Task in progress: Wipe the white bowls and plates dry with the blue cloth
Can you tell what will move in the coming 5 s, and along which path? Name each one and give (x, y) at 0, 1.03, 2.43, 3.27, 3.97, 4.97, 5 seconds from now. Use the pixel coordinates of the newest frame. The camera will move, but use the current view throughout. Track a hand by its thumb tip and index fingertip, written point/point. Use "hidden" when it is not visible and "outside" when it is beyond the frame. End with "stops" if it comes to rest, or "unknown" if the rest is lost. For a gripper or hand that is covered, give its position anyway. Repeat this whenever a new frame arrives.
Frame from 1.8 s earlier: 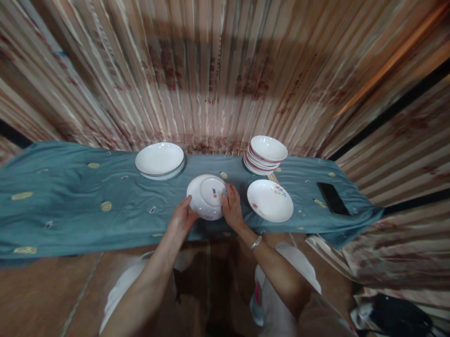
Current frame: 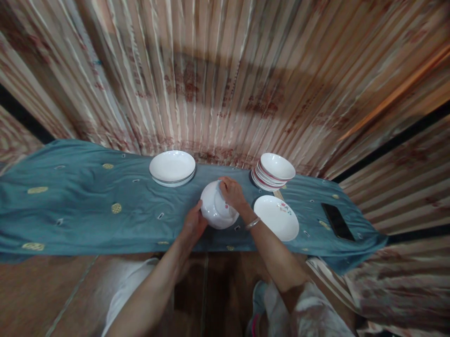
blue cloth: (221, 190) (232, 206) hidden (225, 183) (234, 202) (213, 215) (212, 215)
right hand: (222, 182)/(216, 180) (236, 206)/(236, 198) (200, 205)/(195, 197) (224, 177)/(223, 185) (238, 200)/(236, 192) (214, 226)/(213, 208) (213, 226)/(213, 209)

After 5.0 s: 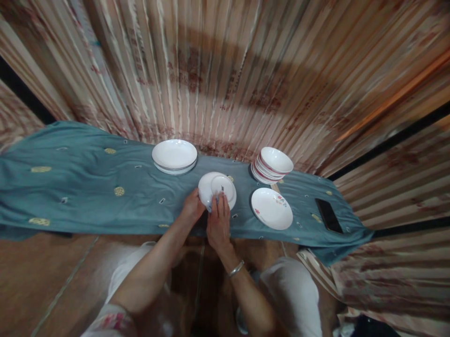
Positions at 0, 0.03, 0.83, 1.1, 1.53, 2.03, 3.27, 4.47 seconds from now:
blue cloth: (212, 202) (212, 202) (200, 193) (197, 189) (203, 176) (227, 172) (235, 204) (198, 196)
left hand: (205, 190)/(205, 185) (205, 190)/(205, 184) (195, 185)/(205, 182) (194, 185)/(204, 181) (197, 185)/(207, 183) (199, 186)/(209, 183) unknown
right hand: (212, 212)/(213, 196) (212, 212)/(212, 196) (200, 199)/(194, 194) (200, 192)/(195, 185) (203, 176)/(203, 179) (226, 170)/(226, 177) (238, 204)/(236, 192) (201, 197)/(197, 189)

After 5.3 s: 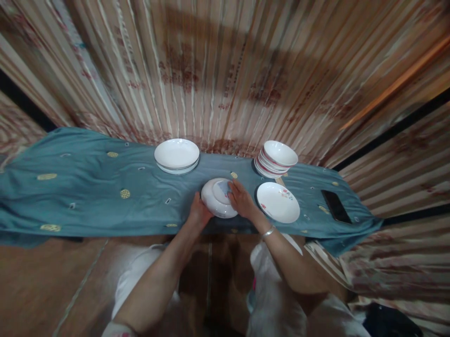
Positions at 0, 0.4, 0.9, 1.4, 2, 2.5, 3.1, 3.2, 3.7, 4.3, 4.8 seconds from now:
white plate with flower pattern: (221, 198) (222, 197) (222, 197) (221, 197) (221, 196) (223, 196) (221, 196) (222, 196) (224, 193) (229, 186) (226, 188)
blue cloth: (214, 200) (219, 203) (212, 193) (223, 188) (229, 196) (217, 200) (219, 188) (222, 186) (223, 196) (209, 184) (236, 169)
left hand: (199, 192)/(212, 188) (199, 192)/(214, 188) (201, 193)/(212, 188) (201, 192)/(212, 187) (201, 191)/(212, 186) (203, 190)/(214, 185) (205, 192)/(210, 184) (206, 191)/(211, 183) (209, 189)/(216, 183) (202, 182)/(216, 179) (208, 180)/(216, 180)

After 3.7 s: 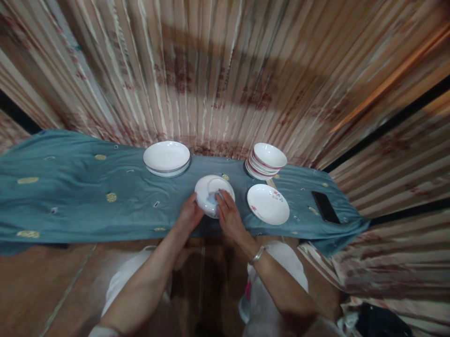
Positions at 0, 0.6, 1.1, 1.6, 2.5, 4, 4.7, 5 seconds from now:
white plate with flower pattern: (214, 196) (219, 189) (215, 191) (213, 191) (210, 192) (216, 183) (256, 195) (270, 200)
blue cloth: (213, 198) (198, 187) (227, 172) (222, 183) (212, 206) hidden (275, 222) (287, 227)
left hand: (199, 192)/(206, 185) (191, 185)/(205, 182) (198, 183)/(206, 182) (196, 188)/(201, 183) (195, 187)/(201, 179) (206, 187)/(206, 184) (234, 198)/(233, 194) (249, 203)/(250, 200)
right hand: (219, 207)/(215, 194) (201, 191)/(199, 179) (228, 173)/(225, 171) unknown

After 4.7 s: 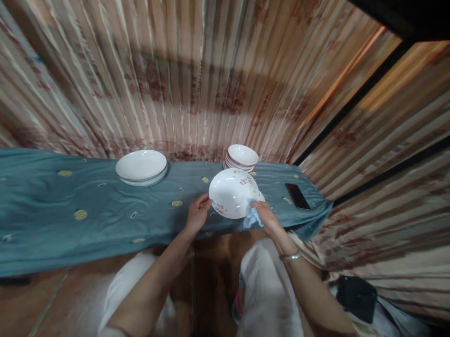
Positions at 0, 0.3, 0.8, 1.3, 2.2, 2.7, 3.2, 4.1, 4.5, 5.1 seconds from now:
white plate with flower pattern: (233, 194) (247, 197) stops
blue cloth: (252, 216) (264, 219) (271, 219) (268, 221) (269, 216) (199, 209) (168, 183) (184, 199) (217, 228) (211, 203)
white plate with thin dark rim: (141, 165) (141, 165) (141, 165) (141, 165) (141, 165) (141, 165) (140, 167) (157, 178) (190, 207) (192, 205)
left hand: (213, 199)/(212, 196) (228, 203)/(229, 199) (234, 205)/(235, 205) (233, 201)/(233, 202) (227, 200)/(224, 202) (179, 191)/(174, 187) (148, 191)/(138, 186) (130, 191)/(143, 187) (176, 204)/(176, 201) (173, 200)/(179, 202)
right hand: (251, 203)/(250, 209) (264, 204)/(265, 210) (267, 206)/(264, 207) (265, 207)/(262, 208) (266, 206)/(265, 200) (196, 196)/(190, 202) (160, 172)/(165, 176) (180, 185)/(186, 191) (214, 207)/(215, 217) (210, 214)/(206, 201)

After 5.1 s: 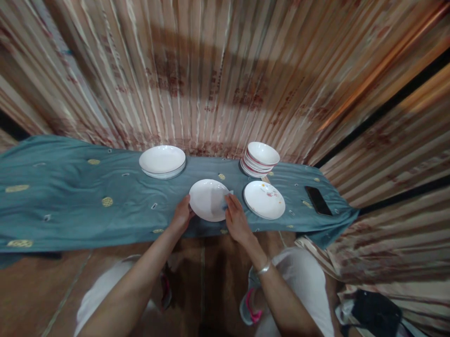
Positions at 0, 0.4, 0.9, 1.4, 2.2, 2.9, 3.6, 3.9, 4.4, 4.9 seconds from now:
blue cloth: (228, 199) (224, 199) (204, 188) (195, 209) (213, 196) (203, 215) (216, 189) (199, 189) (203, 213) (222, 211)
right hand: (226, 210)/(222, 197) (229, 202)/(221, 198) (207, 188)/(205, 184) (196, 208)/(191, 209) (216, 200)/(211, 194) (209, 219)/(199, 219) (218, 189)/(212, 187) (203, 197)/(196, 188) (208, 214)/(198, 216) (228, 212)/(222, 216)

